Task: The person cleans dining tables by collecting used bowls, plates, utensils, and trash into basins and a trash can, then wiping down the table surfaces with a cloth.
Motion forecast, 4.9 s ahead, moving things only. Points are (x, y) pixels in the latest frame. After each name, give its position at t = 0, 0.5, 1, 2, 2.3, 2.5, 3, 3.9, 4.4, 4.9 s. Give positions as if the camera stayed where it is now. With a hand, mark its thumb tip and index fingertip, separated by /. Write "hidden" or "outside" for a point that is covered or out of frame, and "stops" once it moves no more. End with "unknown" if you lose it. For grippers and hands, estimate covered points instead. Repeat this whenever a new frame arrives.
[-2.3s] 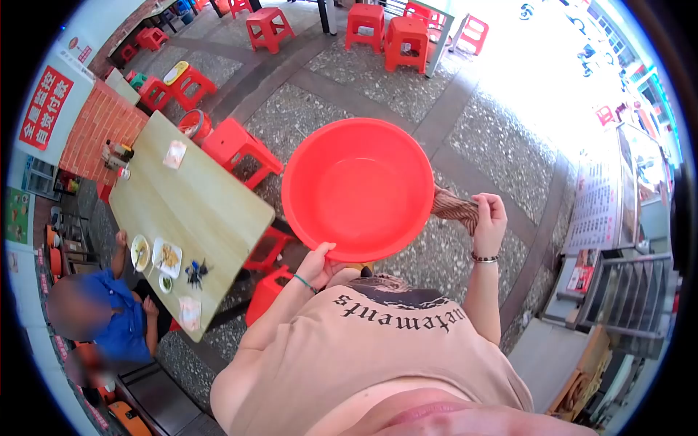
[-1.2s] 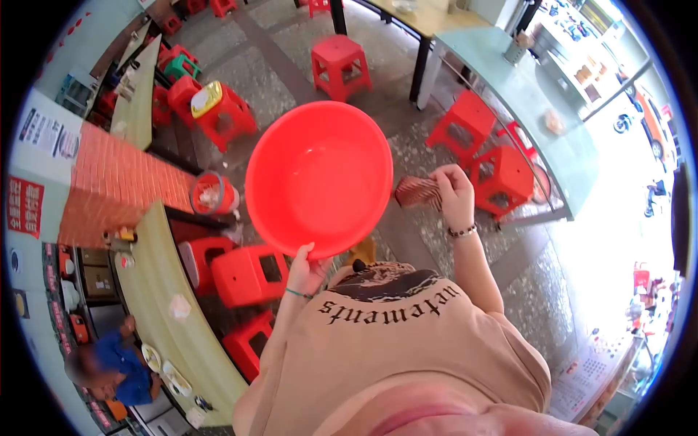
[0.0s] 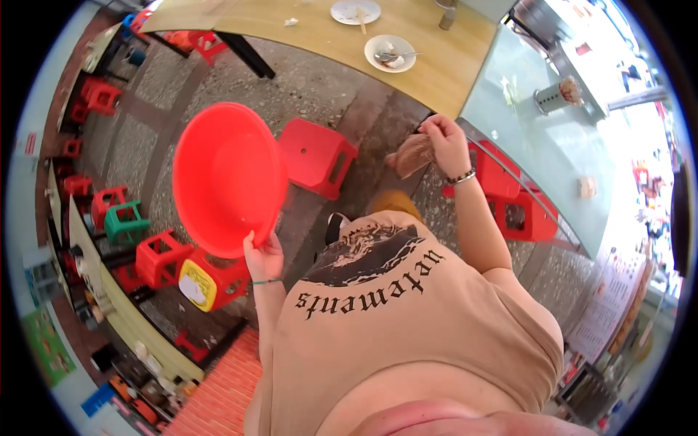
red plastic basin: (230, 180) (233, 70) (238, 36) outside stops
brown striped cloth: (412, 155) (442, 65) (459, 36) (447, 23) (444, 20) (442, 18) (452, 59) stops
white bowl with brown sauce: (390, 53) (390, 53) (390, 53) (390, 53) (390, 53) (390, 53) (390, 53) (347, 28) (315, 19) (304, 21)
metal spoon: (394, 57) (394, 57) (394, 57) (394, 57) (394, 57) (394, 57) (394, 57) (367, 15) (325, 8) outside
left hand: (252, 233)/(262, 221) (243, 108)/(254, 105) (240, 63)/(247, 63) unknown
right hand: (429, 125)/(426, 127) (458, 45)/(456, 48) (469, 8)/(467, 10) unknown

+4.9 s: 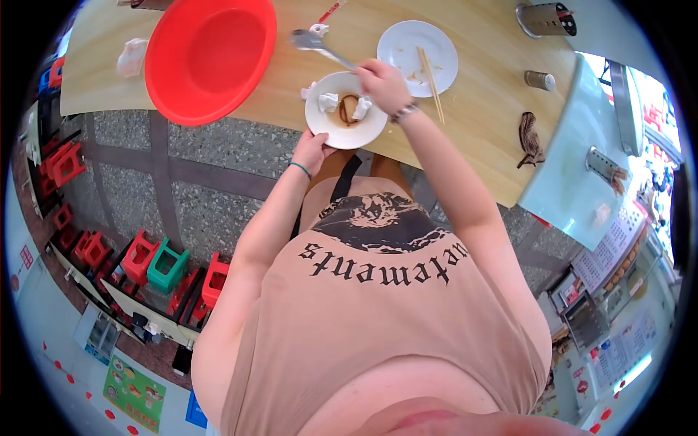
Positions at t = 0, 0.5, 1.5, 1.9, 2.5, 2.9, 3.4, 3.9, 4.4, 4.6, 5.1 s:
white bowl with brown sauce: (346, 110) (327, 121) (310, 126) (304, 126) (296, 139) (291, 162) (319, 160) (319, 164) (336, 174) (346, 172) (353, 172)
metal spoon: (323, 49) (191, 63) stops
round white plate: (418, 58) (418, 58) (414, 55) (320, 13) (219, 63) stops
pair of wooden chopsticks: (431, 84) (430, 77) (456, 61) outside (440, 34) (359, 17) (341, 139) (339, 145) (480, 123) (433, 127) (385, 167)
crumpled white tissue: (306, 92) (306, 92) (306, 92) (306, 92) (306, 92) (306, 92) (322, 154) hidden hidden hidden hidden
small balled white tissue: (318, 29) (318, 29) (318, 29) (318, 29) (318, 29) (318, 29) (315, 148) hidden hidden hidden hidden
red and clear chopstick wrapper: (329, 12) (329, 12) (329, 12) (329, 12) (329, 12) (329, 12) (329, 12) (319, 144) (341, 157) (352, 156) (355, 158)
left hand: (326, 134)/(327, 124) (307, 145)/(308, 133) (291, 154)/(291, 143) (291, 156)/(290, 144) (282, 169)/(280, 154) (287, 187)/(282, 176) (318, 185)/(311, 174) (314, 188)/(309, 176) (321, 192)/(319, 180) (328, 189)/(328, 176) (336, 189)/(337, 176)
right hand: (359, 71)/(357, 76) (430, 100)/(446, 99) (440, 79)/(442, 87) (363, 22)/(364, 26) (440, 53)/(441, 55) (380, 25)/(377, 22) (372, 135)/(364, 133) (376, 145)/(367, 143) (475, 151)/(476, 144) (448, 156)/(446, 149) (421, 181)/(416, 175)

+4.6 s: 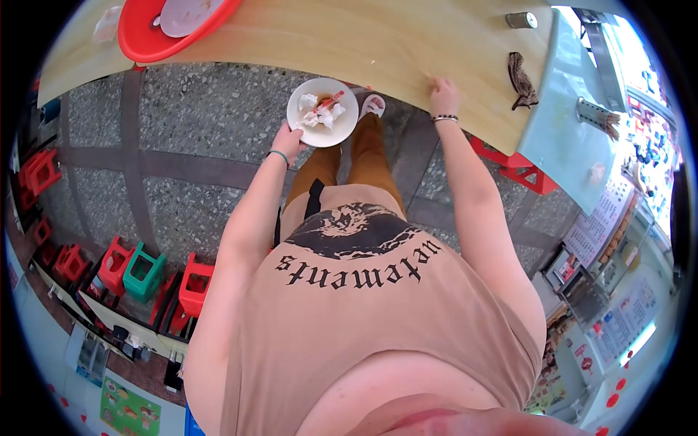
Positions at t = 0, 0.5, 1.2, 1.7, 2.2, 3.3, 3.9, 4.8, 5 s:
white bowl with brown sauce: (323, 111) (331, 112) (344, 113) (405, 79) (403, 136) (427, 157) (435, 216) (460, 182) (451, 169)
pair of wooden chopsticks: (418, 61) (368, 100) (533, 96) (510, 142) (477, 158) (436, 207) (367, 307) hidden hidden
red and clear chopstick wrapper: (329, 101) (332, 104) (319, 103) (363, 55) (389, 116) (415, 133) (420, 147) (425, 136) (404, 119)
left hand: (302, 132)/(302, 119) (312, 131)/(312, 119) (328, 142)/(324, 122) (374, 96)/(377, 77) (377, 140)/(383, 129) (404, 158)/(410, 146) (418, 215)/(427, 204) (438, 198)/(439, 179) (433, 193)/(432, 173)
right hand: (438, 88)/(434, 81) (411, 109)/(405, 103) (526, 103)/(522, 109) (496, 157)/(485, 157) (468, 185)/(465, 184) (435, 237)/(435, 232) (355, 305)/(349, 304) (474, 214)/(478, 212) (506, 174)/(515, 167)

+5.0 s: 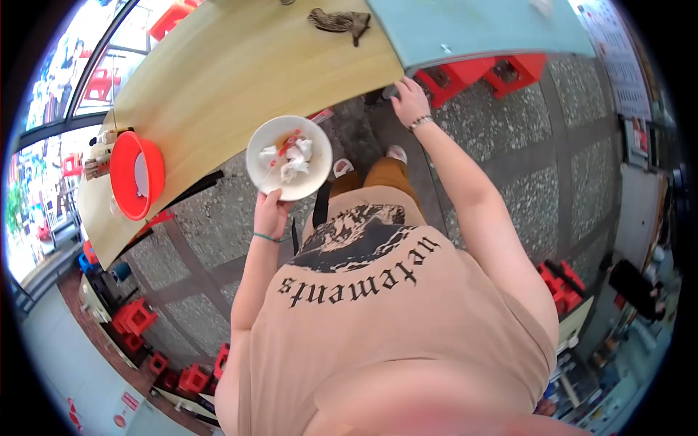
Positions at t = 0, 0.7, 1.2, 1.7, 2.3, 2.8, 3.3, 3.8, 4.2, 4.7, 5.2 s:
brown striped cloth: (340, 23) outside outside (277, 62) (180, 172) (305, 83) (332, 246) (353, 349) (376, 381) (396, 396) (414, 398)
white bowl with brown sauce: (289, 158) (271, 126) (263, 132) (249, 162) (208, 253) (211, 248) (278, 318) (416, 382) (441, 392) (452, 378) (459, 369)
red and clear chopstick wrapper: (289, 143) (264, 118) (254, 127) (240, 157) (202, 248) (204, 245) (270, 322) (412, 386) (441, 394) hidden hidden
left hand: (281, 190)/(278, 175) (283, 140)/(273, 142) (276, 138)/(268, 143) (263, 178)/(258, 178) (216, 269)/(213, 264) (223, 266)/(219, 260) (308, 329)/(301, 328) (430, 378)/(427, 376) (450, 391)/(446, 386) (455, 382)/(458, 374) (460, 372)/(466, 366)
right hand: (394, 98)/(396, 83) outside outside (292, 81)/(280, 66) (194, 187)/(184, 177) (316, 94)/(309, 81) (280, 131)/(277, 133) (343, 352)/(344, 348) (371, 386)/(372, 381) (392, 398)/(390, 394) (411, 398)/(409, 395)

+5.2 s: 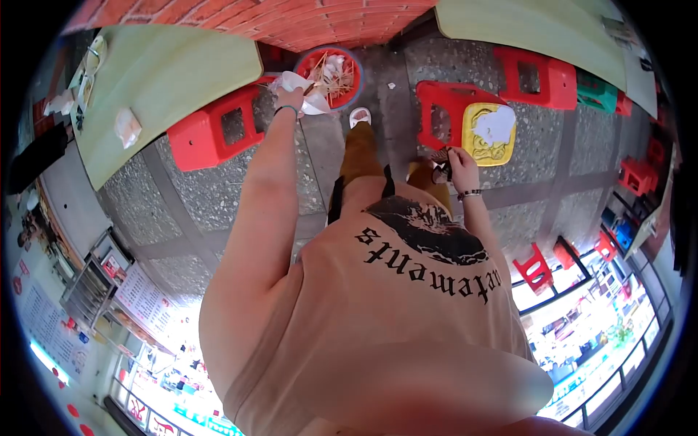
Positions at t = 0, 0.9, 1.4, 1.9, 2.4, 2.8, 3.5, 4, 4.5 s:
brown striped cloth: (442, 167) (298, 79) (315, 85) (449, 126) (518, 266) (508, 320) (491, 346) hidden hidden
white bowl with brown sauce: (301, 93) (297, 94) (279, 92) (344, 99) (551, 264) (536, 329) (507, 348) hidden hidden
left hand: (298, 90)/(282, 89) (291, 98)/(271, 80) (271, 98)/(249, 87) (316, 113)/(325, 94) (556, 264)/(554, 253) (546, 324)/(540, 321) (534, 342)/(535, 339) (555, 319)/(558, 310) (586, 262)/(585, 253)
right hand: (449, 148)/(448, 146) (298, 88)/(291, 87) (315, 82)/(310, 79) (471, 129)/(467, 120) (543, 290)/(541, 281) (527, 339)/(528, 332) (501, 350)/(502, 346) (537, 311)/(533, 308) (566, 273)/(560, 272)

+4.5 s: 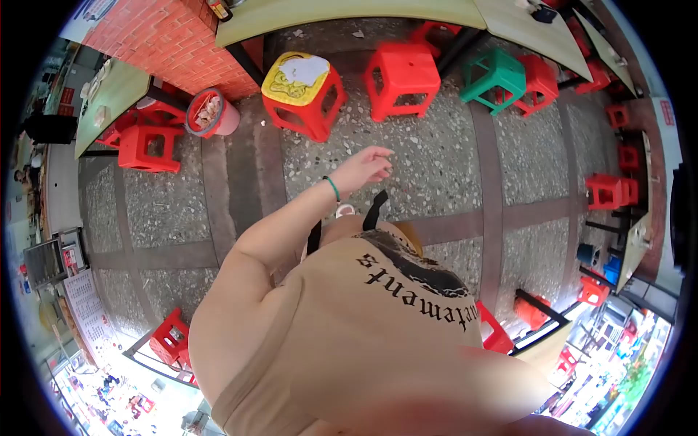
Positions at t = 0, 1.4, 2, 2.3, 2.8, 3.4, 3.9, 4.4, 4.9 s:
white bowl with green herb bits: hidden outside outside outside outside (220, 49) (192, 87) (197, 92) (200, 92)
pair of wooden chopsticks: hidden outside outside outside outside (198, 23) (165, 64) (158, 74) (154, 83)
left hand: (386, 162)/(389, 156) (251, 1)/(253, 3) outside outside outside (206, 56)/(207, 59) (184, 96)/(186, 97) (188, 102)/(190, 104) (191, 102)/(192, 103)
right hand: (477, 287)/(469, 289) outside outside outside outside (199, 29)/(202, 32) (168, 73)/(171, 74) (158, 82)/(163, 81) (153, 88)/(159, 85)

